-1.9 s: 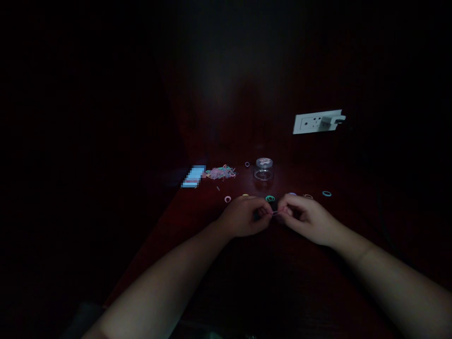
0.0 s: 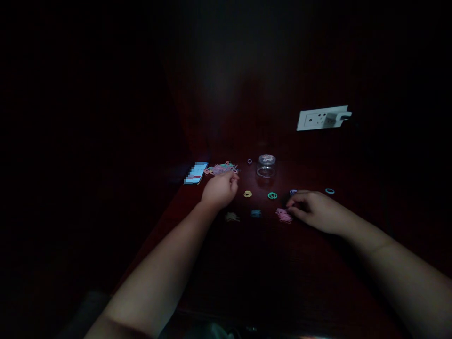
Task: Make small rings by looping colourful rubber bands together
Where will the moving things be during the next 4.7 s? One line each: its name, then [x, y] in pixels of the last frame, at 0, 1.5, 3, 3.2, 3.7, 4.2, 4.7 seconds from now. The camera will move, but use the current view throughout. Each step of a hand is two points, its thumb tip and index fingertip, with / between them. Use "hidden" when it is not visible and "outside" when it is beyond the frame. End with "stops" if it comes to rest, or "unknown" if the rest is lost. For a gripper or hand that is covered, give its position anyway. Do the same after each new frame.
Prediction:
left hand: [234, 183]/[236, 182] [269, 198]/[268, 200] [272, 205]/[271, 207] stops
right hand: [291, 209]/[288, 211] [280, 204]/[278, 203] [281, 207]/[282, 209] stops

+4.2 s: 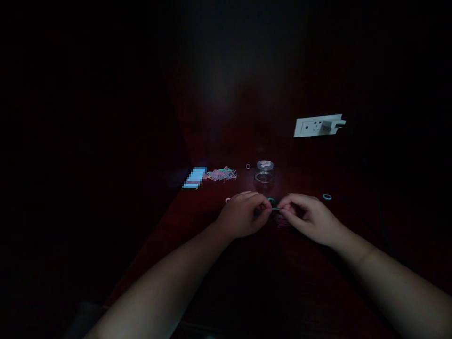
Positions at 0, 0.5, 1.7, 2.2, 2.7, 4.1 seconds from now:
left hand: [269, 211]/[269, 211] [269, 211]/[269, 211] [268, 214]/[268, 215] [270, 219]/[270, 217] [269, 219]/[270, 219] [228, 221]/[225, 220]

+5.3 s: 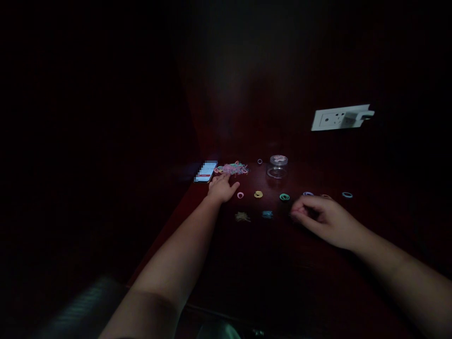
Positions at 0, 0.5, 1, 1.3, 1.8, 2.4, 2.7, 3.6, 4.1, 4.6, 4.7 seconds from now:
blue rubber band: hidden hidden [293, 198] [293, 200] [290, 205] [287, 206] [289, 208] [290, 209] [289, 210] [287, 206] [287, 206]
left hand: [238, 183]/[230, 174] [232, 175]/[233, 172] [280, 203]/[293, 203] [279, 204]/[295, 203] [287, 209]/[286, 202] [283, 208]/[282, 208] [284, 210]/[284, 209] [282, 211]/[285, 209] [283, 212]/[284, 210] [282, 209]/[282, 208] [281, 208]/[282, 206]
right hand: [293, 214]/[297, 220] [293, 214]/[298, 220] [295, 205]/[294, 200] [295, 206]/[296, 208] [294, 207]/[297, 214] [292, 213]/[292, 212] [293, 210]/[293, 215] [292, 211]/[294, 214] [292, 210]/[293, 215] [294, 207]/[288, 211] [293, 209]/[289, 212]

